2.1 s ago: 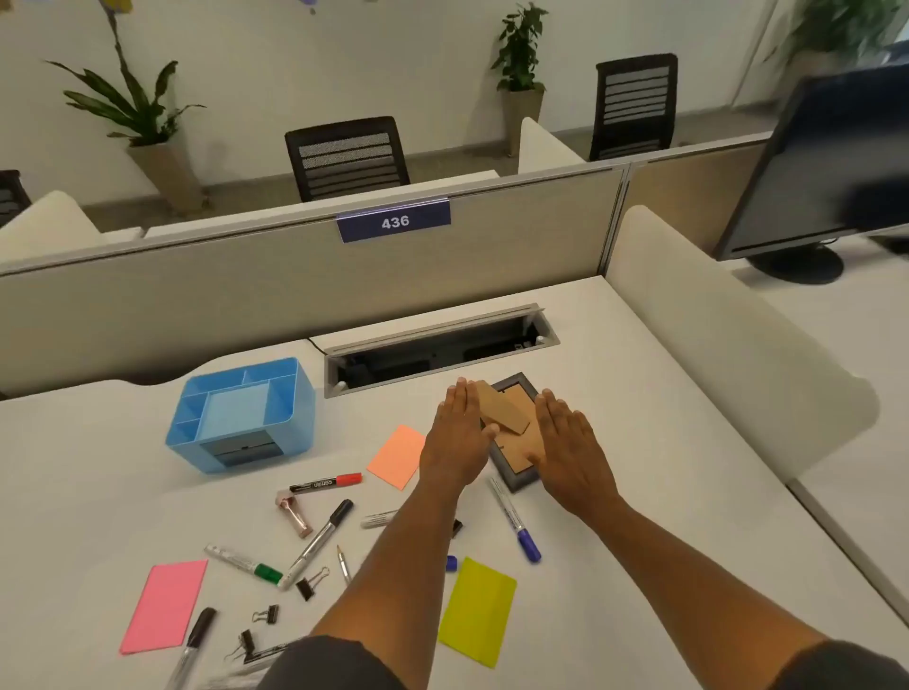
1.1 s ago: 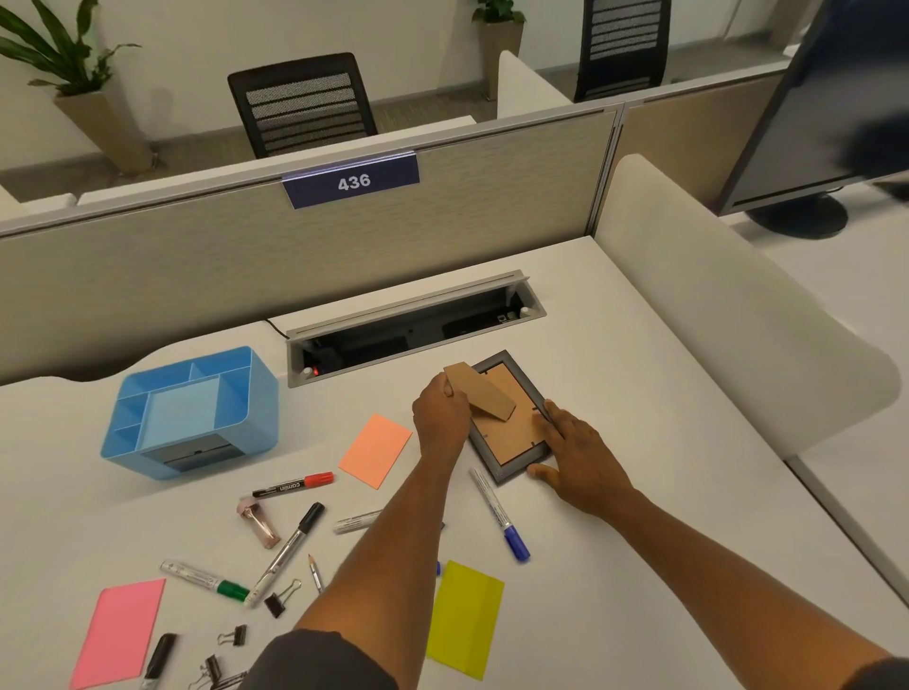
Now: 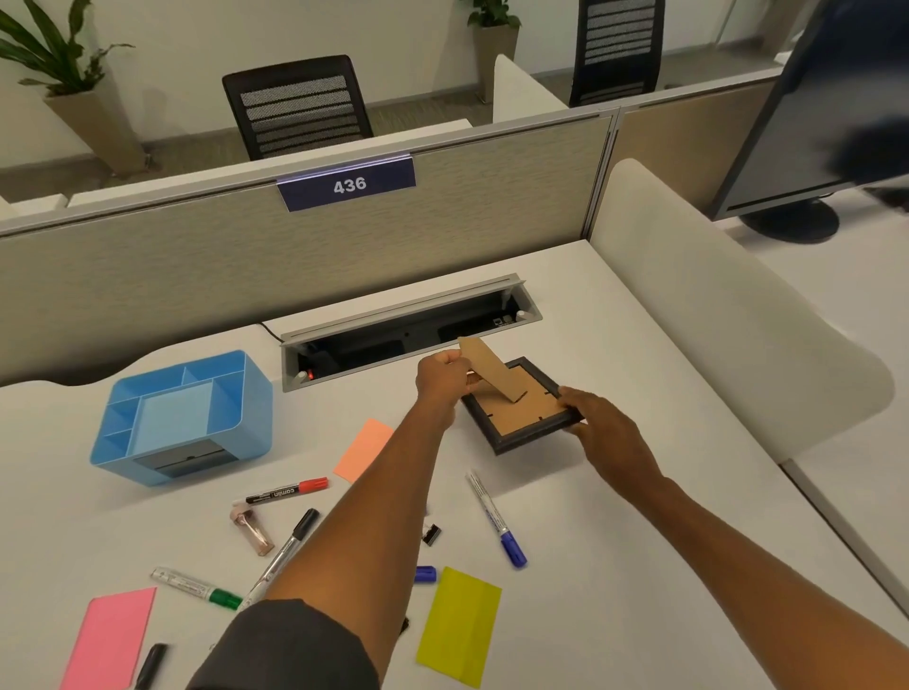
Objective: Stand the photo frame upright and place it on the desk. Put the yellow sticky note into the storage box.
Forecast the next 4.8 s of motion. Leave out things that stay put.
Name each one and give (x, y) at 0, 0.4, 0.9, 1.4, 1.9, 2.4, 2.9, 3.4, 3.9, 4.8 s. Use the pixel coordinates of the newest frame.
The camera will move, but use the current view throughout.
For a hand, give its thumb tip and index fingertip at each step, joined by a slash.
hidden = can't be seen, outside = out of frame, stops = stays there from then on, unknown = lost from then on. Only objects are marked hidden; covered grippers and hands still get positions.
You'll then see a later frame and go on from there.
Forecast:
black photo frame: (520, 404) (522, 372) (510, 355) stops
yellow sticky note: (459, 626) (459, 626) (459, 626) (459, 626) (459, 626) (459, 626) (468, 614) (469, 614) (474, 627) (418, 584)
left hand: (469, 360)/(466, 358) (464, 341)/(487, 354) (449, 334)/(486, 349) (451, 337)/(482, 349) (447, 354)/(449, 369) (450, 464)/(437, 438) (469, 643)/(434, 590) (480, 651)/(433, 594) (456, 627)/(428, 592) (379, 580)/(378, 571)
right hand: (567, 425)/(563, 393) (561, 364)/(564, 350) (545, 312)/(548, 305) (544, 321)/(545, 324) (545, 354)/(556, 343) (514, 474)/(516, 443) (485, 622)/(485, 579) (491, 647)/(490, 590) (489, 653)/(491, 590) (434, 566)/(434, 537)

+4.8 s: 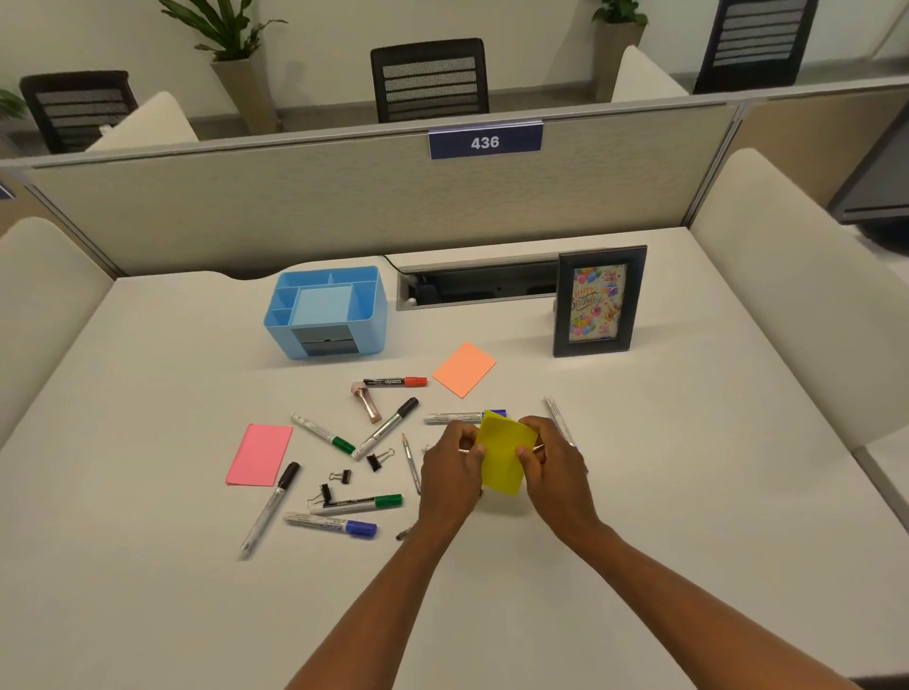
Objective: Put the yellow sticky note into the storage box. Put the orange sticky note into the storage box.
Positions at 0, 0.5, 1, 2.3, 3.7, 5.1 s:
yellow sticky note: (504, 452) (424, 378) (364, 265) (360, 283) (350, 276) (350, 276)
orange sticky note: (464, 368) (464, 368) (464, 368) (464, 368) (471, 360) (371, 257)
left hand: (475, 441)/(475, 434) (390, 367)/(391, 356) (355, 341)/(328, 306) (361, 357)/(329, 309) (473, 385)/(440, 351) (344, 342)/(329, 308)
right hand: (519, 441)/(522, 421) (440, 359)/(437, 346) (383, 251)/(374, 241) (368, 267)/(375, 263) (507, 363)/(509, 354) (402, 242)/(395, 242)

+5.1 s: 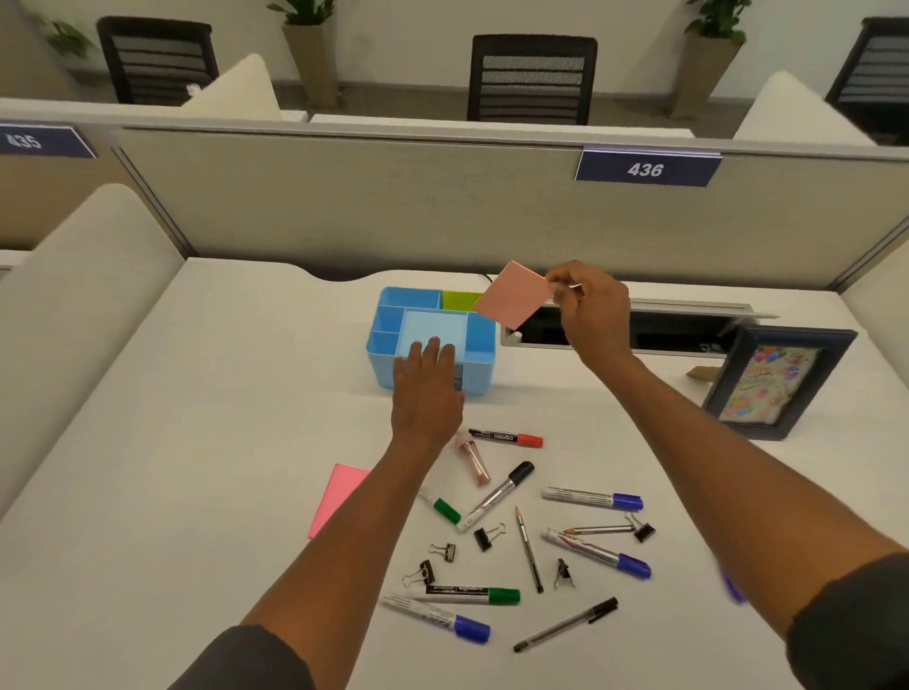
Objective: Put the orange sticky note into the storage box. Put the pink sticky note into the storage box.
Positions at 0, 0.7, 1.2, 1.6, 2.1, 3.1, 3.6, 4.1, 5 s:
orange sticky note: (513, 294) (466, 291) stops
pink sticky note: (338, 498) (338, 498) (338, 498) (338, 498) (338, 498) (362, 502) (340, 485) (396, 398) (477, 265)
left hand: (461, 388)/(449, 344) (441, 400)/(442, 340) (439, 400)/(441, 339) (439, 396)/(442, 337) (359, 435)/(339, 401) (362, 490)/(326, 461) (336, 463)/(320, 445) (382, 401)/(367, 393) (447, 389)/(433, 340)
right hand: (561, 286)/(551, 284) (493, 270)/(485, 278) (486, 289)/(488, 292) (495, 292)/(496, 289) (477, 339)/(469, 336) (454, 455)/(443, 452) (439, 450)/(430, 445) (427, 425)/(432, 414) (513, 248)/(503, 246)

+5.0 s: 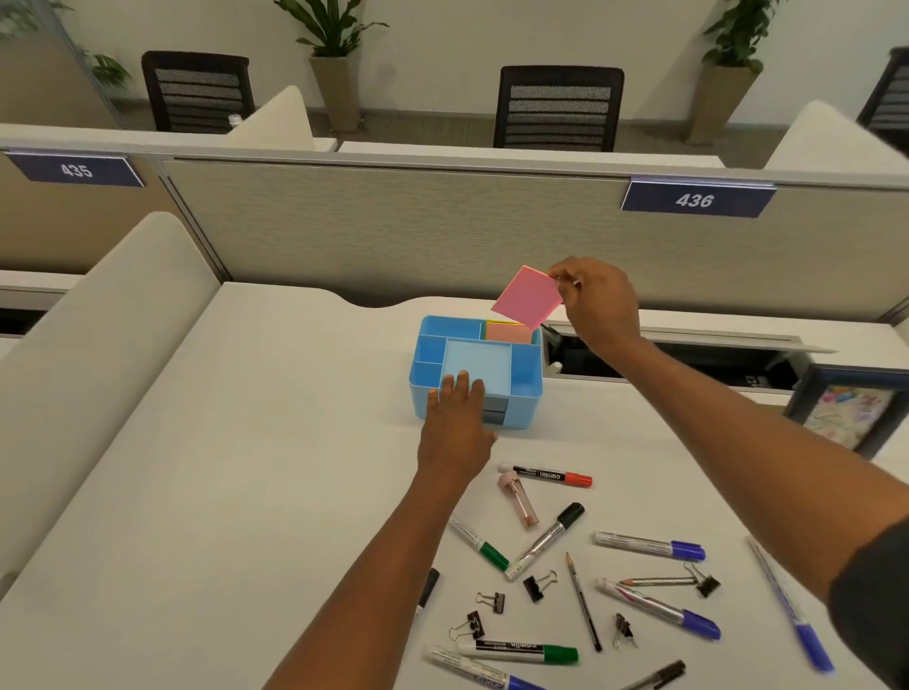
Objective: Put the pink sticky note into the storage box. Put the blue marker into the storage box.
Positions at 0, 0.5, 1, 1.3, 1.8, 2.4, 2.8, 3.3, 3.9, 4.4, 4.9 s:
pink sticky note: (528, 297) (509, 325) stops
blue-capped marker: (649, 546) (649, 546) (649, 546) (649, 546) (649, 546) (649, 546) (649, 546) (649, 546) (637, 544) (651, 500) (588, 419)
left hand: (493, 425)/(479, 373) (492, 422)/(477, 371) (492, 423)/(478, 373) (492, 423)/(477, 373) (503, 422)/(490, 374) (538, 518)/(535, 520) (543, 553)/(533, 537) (532, 553)/(527, 543) (603, 534)/(614, 521) (593, 521)/(602, 520) (549, 449)/(548, 432)
right hand: (566, 281)/(554, 278) (528, 301)/(525, 307) (525, 325)/(525, 324) (524, 325)/(526, 321) (537, 323)/(542, 308) (624, 461)/(614, 453) (622, 540)/(609, 528) (611, 545)/(601, 535) (672, 551)/(660, 541) (693, 523)/(700, 506) (620, 394)/(631, 382)

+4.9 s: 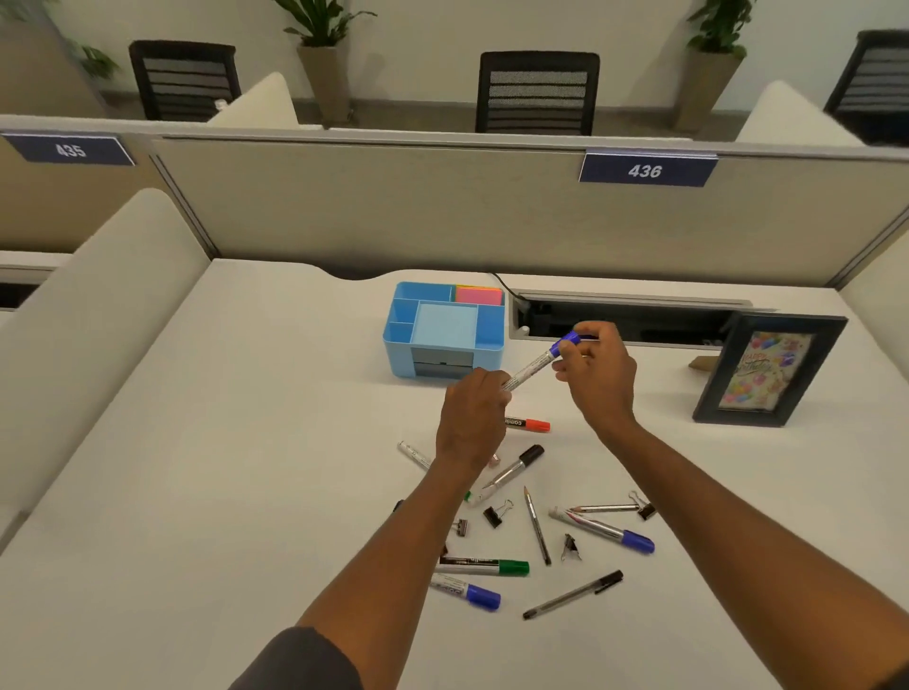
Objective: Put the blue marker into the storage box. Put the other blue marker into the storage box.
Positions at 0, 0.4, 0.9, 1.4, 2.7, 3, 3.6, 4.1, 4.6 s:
blue-capped marker: (540, 363) (485, 269) (448, 275) (448, 285) stops
blue-capped marker: (604, 529) (604, 529) (604, 529) (604, 529) (615, 535) (619, 537) (621, 491) (543, 373) (482, 267)
left hand: (504, 389)/(504, 375) (447, 373)/(439, 330) (440, 385)/(438, 339) (440, 382)/(439, 338) (595, 524)/(601, 512) (589, 522)/(599, 516) (587, 491)/(590, 488) (515, 400)/(514, 371) (452, 380)/(441, 334)
right hand: (565, 338)/(576, 327) (500, 245)/(507, 228) (452, 266)/(449, 253) (451, 282)/(453, 260) (639, 517)/(630, 498) (647, 536)/(642, 517) (646, 495)/(648, 480) (566, 363)/(568, 351) (497, 248)/(502, 237)

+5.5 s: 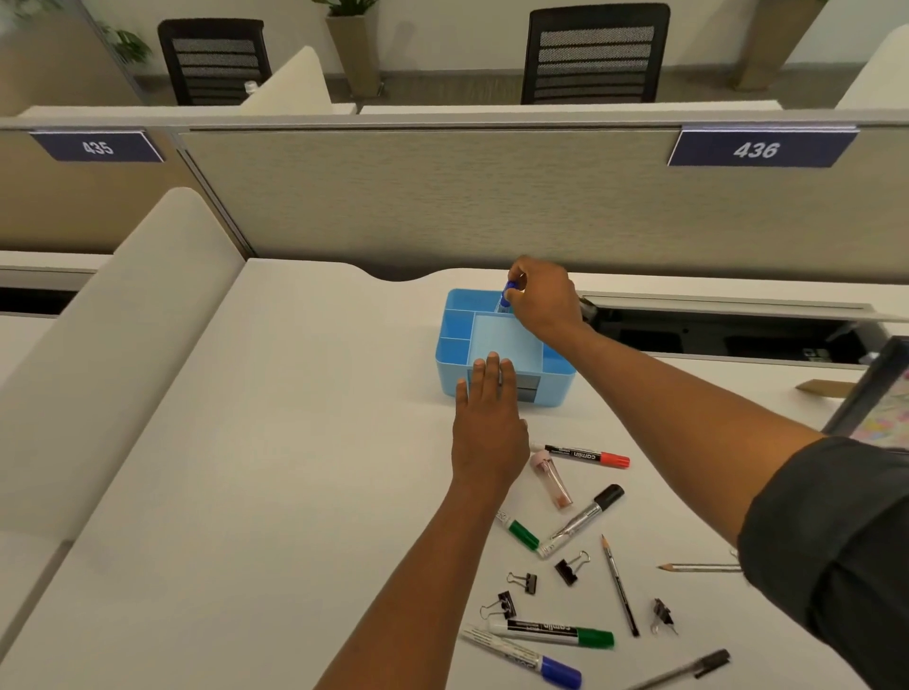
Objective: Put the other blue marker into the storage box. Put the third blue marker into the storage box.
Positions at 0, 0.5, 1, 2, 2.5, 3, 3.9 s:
blue-capped marker: (836, 579) (836, 579) (836, 579) (836, 579) (839, 598) (843, 558) (590, 356)
left hand: (518, 409)/(501, 354) (519, 415)/(502, 357) (546, 465)/(536, 411) (767, 595)/(791, 572) (836, 618)/(854, 620) (830, 565)/(851, 556) (558, 405)/(537, 368)
right hand: (514, 292)/(513, 284) (544, 304)/(549, 287) (624, 439)/(620, 421) (850, 641)/(891, 618) (876, 676)/outside outside (628, 333)/(637, 319)

